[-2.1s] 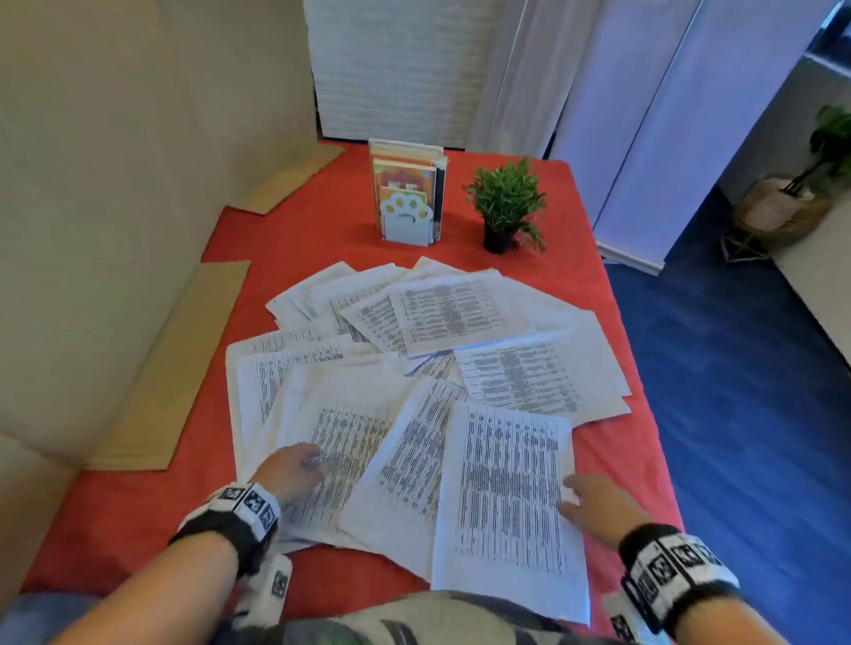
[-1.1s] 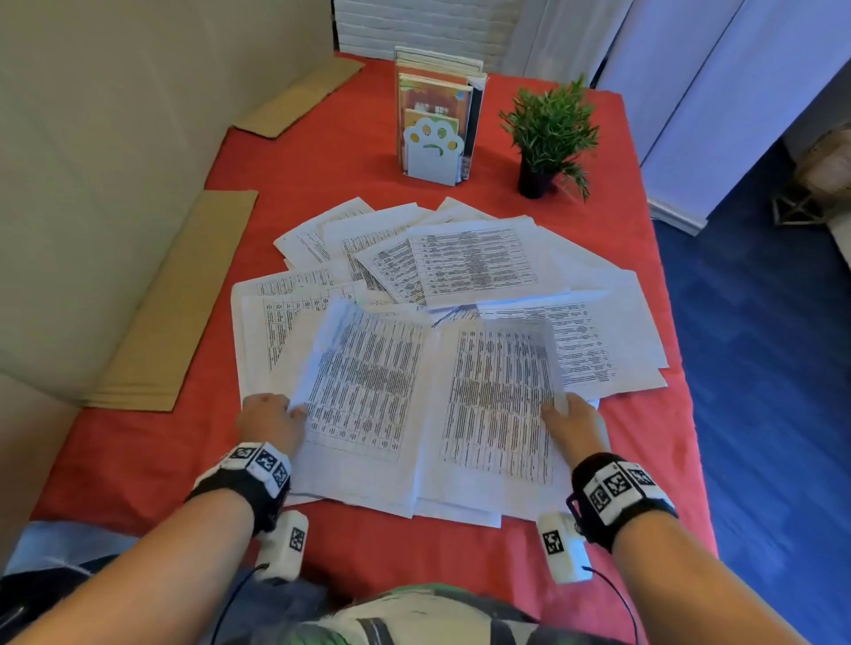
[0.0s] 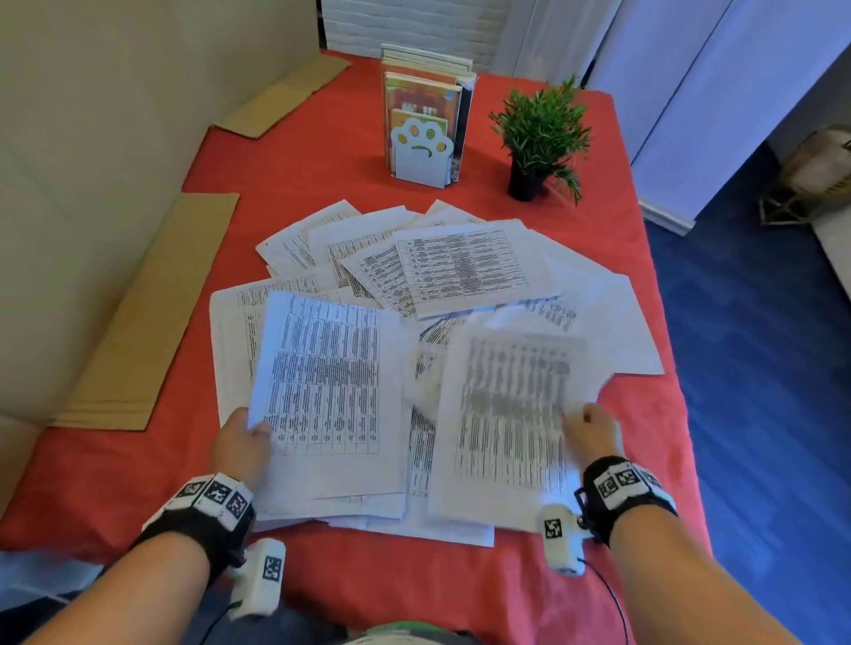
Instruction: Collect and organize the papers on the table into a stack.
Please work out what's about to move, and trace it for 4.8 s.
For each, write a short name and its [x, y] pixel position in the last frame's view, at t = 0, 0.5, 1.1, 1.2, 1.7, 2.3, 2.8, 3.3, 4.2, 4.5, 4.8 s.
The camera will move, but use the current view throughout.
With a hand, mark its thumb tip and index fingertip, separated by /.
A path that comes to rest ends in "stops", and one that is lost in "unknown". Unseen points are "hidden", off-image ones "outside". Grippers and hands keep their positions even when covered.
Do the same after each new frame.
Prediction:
first batch of printed papers: [419, 406] [403, 424] [368, 431] [357, 425] [379, 393] [415, 424] [405, 426] [395, 439] [359, 364] [409, 306] [470, 383]
left hand: [258, 426]/[263, 423] [276, 425]/[265, 422] [216, 451]/[213, 425] [205, 450]/[203, 424] [215, 430]/[210, 402] [337, 422]/[341, 400] [273, 436]/[228, 396] [295, 456]/[275, 403] [276, 376]/[269, 350] [357, 357]/[351, 335] [400, 402]/[387, 366]
right hand: [574, 419]/[571, 428] [518, 430]/[522, 451] [516, 442]/[512, 441] [492, 440]/[491, 434] [540, 417]/[537, 396] [476, 423]/[492, 394] [507, 439]/[504, 427] [475, 437]/[469, 434] [424, 404]/[445, 353] [497, 351]/[505, 326] [525, 417]/[548, 352]

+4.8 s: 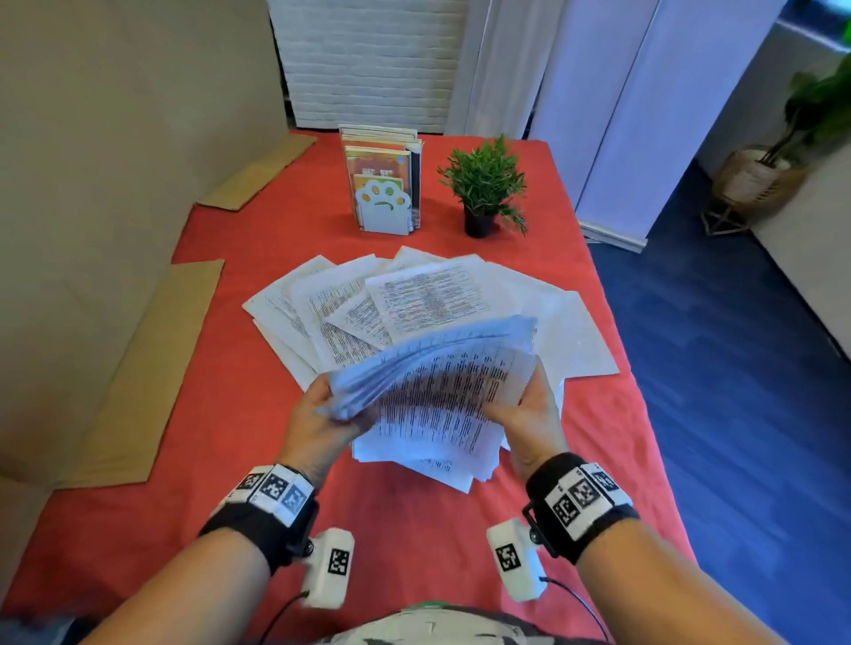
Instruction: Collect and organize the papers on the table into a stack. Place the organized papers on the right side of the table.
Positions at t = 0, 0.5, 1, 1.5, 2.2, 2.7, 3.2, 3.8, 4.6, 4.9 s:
first batch of printed papers: [436, 392] [427, 381] [423, 398] [418, 393] [414, 389] [408, 410] [332, 444] [291, 434] [514, 361] [560, 367]
second batch of printed papers: [436, 306] [436, 306] [436, 306] [436, 306] [436, 306] [436, 306] [432, 312] [341, 333] [337, 364] [337, 364]
last few printed papers: hidden hidden hidden hidden hidden hidden [297, 294] [194, 318] [204, 325] [204, 325]
left hand: [376, 415]/[363, 386] [376, 372]/[363, 346] [348, 323]/[340, 312] [369, 409]/[343, 370] [367, 408]/[358, 366] [356, 422]/[352, 398] [278, 456]/[273, 438] [240, 459]/[231, 442] [385, 408]/[368, 381] [373, 425]/[359, 402]
right hand: [483, 413]/[494, 356] [483, 408]/[478, 374] [480, 426]/[476, 385] [477, 424]/[474, 391] [461, 398]/[463, 385] [459, 390]/[458, 384] [537, 377]/[549, 350] [449, 408]/[426, 372] [568, 378]/[566, 372] [620, 380]/[620, 372]

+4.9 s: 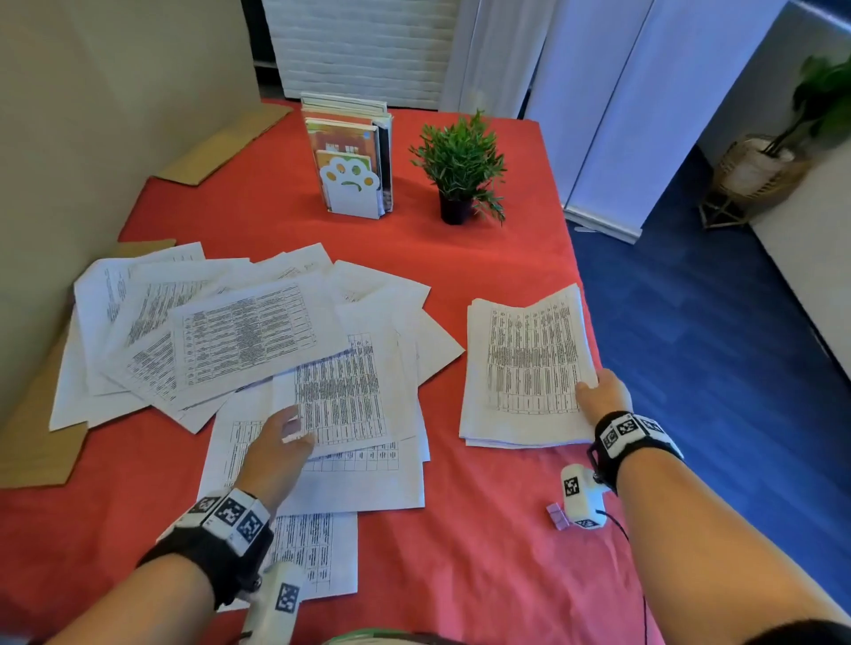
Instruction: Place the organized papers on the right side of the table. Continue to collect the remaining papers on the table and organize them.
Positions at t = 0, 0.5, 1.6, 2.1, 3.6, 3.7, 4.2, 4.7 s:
second batch of printed papers: [279, 359] [279, 359] [255, 371] [263, 397] [288, 417] [286, 403] [279, 396] [298, 392]
last few printed papers: [130, 317] [130, 317] [123, 294] [207, 292] [228, 287] stops
left hand: [309, 432]/[298, 405] [212, 435]/[202, 422] [106, 429]/[112, 406] [123, 472]/[93, 421] [202, 397]/[194, 379] [178, 379]/[172, 377] [165, 433]/[161, 427] [165, 391]/[152, 389]
right hand: [586, 388]/[588, 378] [449, 403]/[442, 392] [388, 423]/[403, 376] [398, 426]/[423, 401] [412, 408]/[420, 412] [421, 400]/[429, 405] [412, 424]/[408, 427] [437, 396]/[435, 392]

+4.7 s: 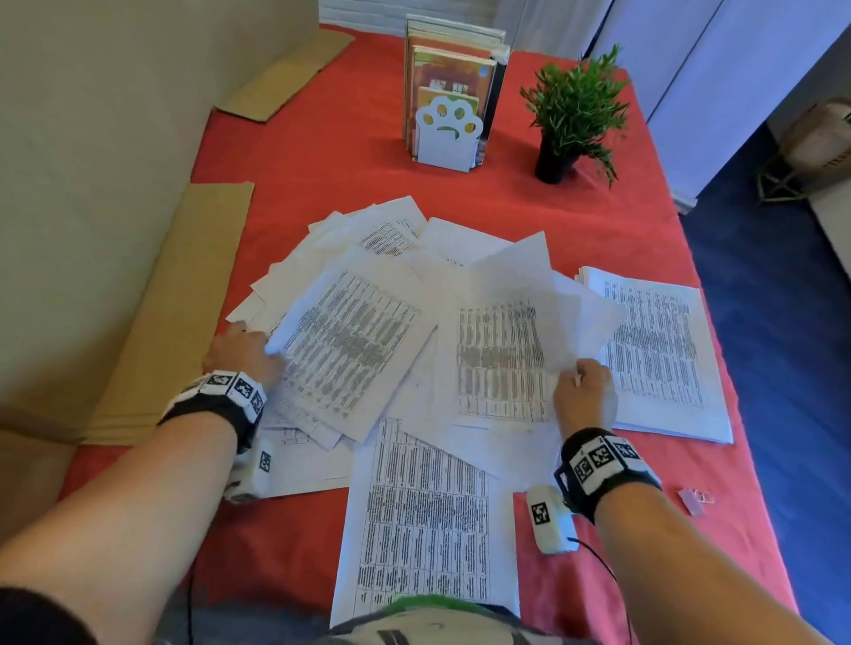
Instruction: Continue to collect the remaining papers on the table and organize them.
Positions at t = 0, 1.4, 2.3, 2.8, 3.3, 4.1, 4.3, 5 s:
second batch of printed papers: [425, 362] [414, 443] [430, 420] [455, 399] [449, 408] [418, 389] [386, 405] [356, 392]
left hand: [279, 352]/[260, 348] [341, 476]/[335, 434] [371, 389]/[378, 397] [327, 385]/[321, 364] [319, 394]/[300, 359] [264, 414]/[250, 409] [282, 433]/[285, 429] [276, 420]/[283, 390]
right hand: [577, 374]/[569, 369] [500, 440]/[501, 425] [472, 411]/[480, 391] [541, 414]/[536, 406] [549, 393]/[544, 369] [493, 365]/[486, 370] [468, 373]/[467, 395] [441, 407]/[452, 370]

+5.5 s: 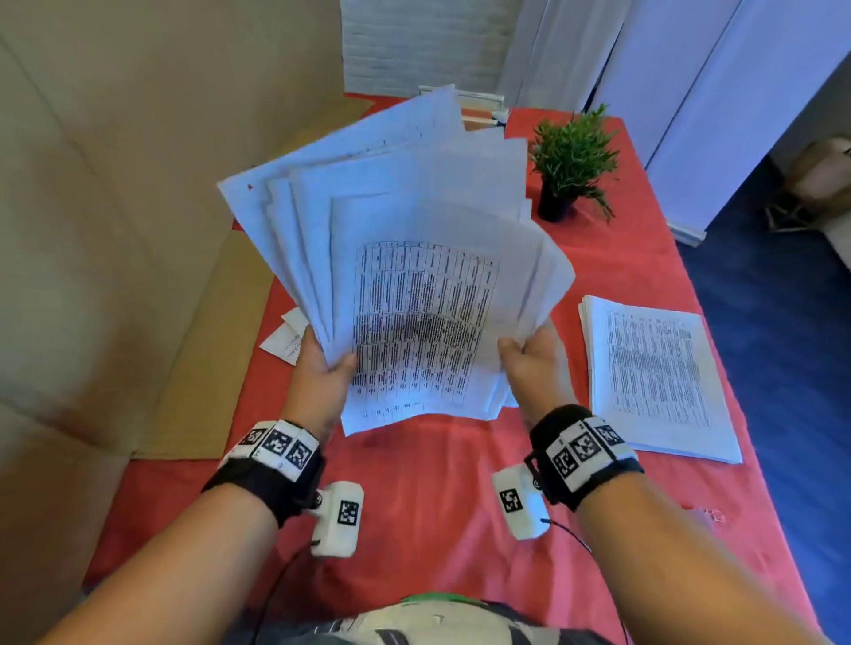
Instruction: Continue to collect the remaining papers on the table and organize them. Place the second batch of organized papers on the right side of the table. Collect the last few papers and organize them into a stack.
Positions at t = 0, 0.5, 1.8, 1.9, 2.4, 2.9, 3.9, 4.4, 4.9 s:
second batch of printed papers: [406, 279] [455, 365] [447, 376] [440, 375] [438, 382] [446, 380] [427, 328] [660, 353] [658, 379]
last few printed papers: [286, 336] [286, 336] [286, 336] [286, 336] [286, 336] [286, 336] [286, 336] [286, 336] [412, 311]
left hand: [355, 357]/[341, 312] [408, 374]/[393, 348] [388, 342]/[340, 308] [393, 382]/[356, 333] [393, 392]/[374, 346] [397, 378]/[383, 359] [404, 362]/[399, 348] [388, 390]/[369, 378] [357, 371]/[356, 366]
right hand: [503, 344]/[501, 307] [521, 399]/[527, 367] [517, 420]/[523, 364] [514, 420]/[516, 368] [504, 414]/[507, 369] [487, 394]/[488, 377] [495, 388]/[489, 378] [684, 411]/[689, 415] [607, 412]/[622, 394]

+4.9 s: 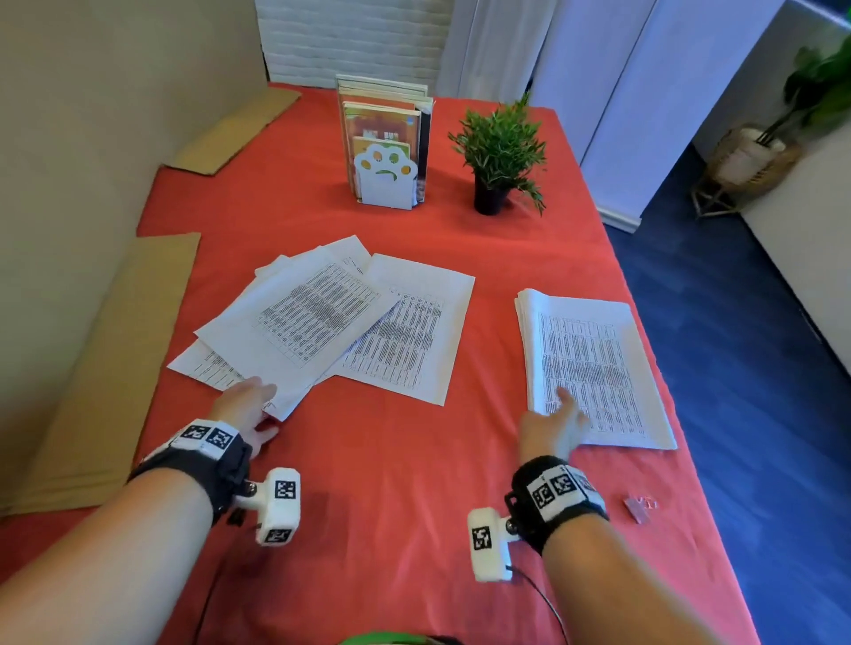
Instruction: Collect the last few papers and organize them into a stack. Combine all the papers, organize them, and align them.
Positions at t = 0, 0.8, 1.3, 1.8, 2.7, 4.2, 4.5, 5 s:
last few printed papers: [326, 322] [308, 344] [301, 349] [336, 351] [391, 372] [587, 426] [645, 376] [658, 376]
left hand: [277, 389]/[275, 384] [284, 399]/[282, 395] [262, 397]/[258, 387] [316, 398]/[321, 370] [301, 416]/[308, 383] [452, 435]/[447, 396] [525, 441]/[506, 401] [551, 404]/[526, 385]
right hand: [540, 411]/[555, 390] [438, 372]/[420, 357] [430, 387]/[428, 386] [432, 389]/[439, 380] [501, 417]/[494, 389] [583, 421]/[577, 404] [671, 391]/[665, 376] [660, 406]/[658, 395]

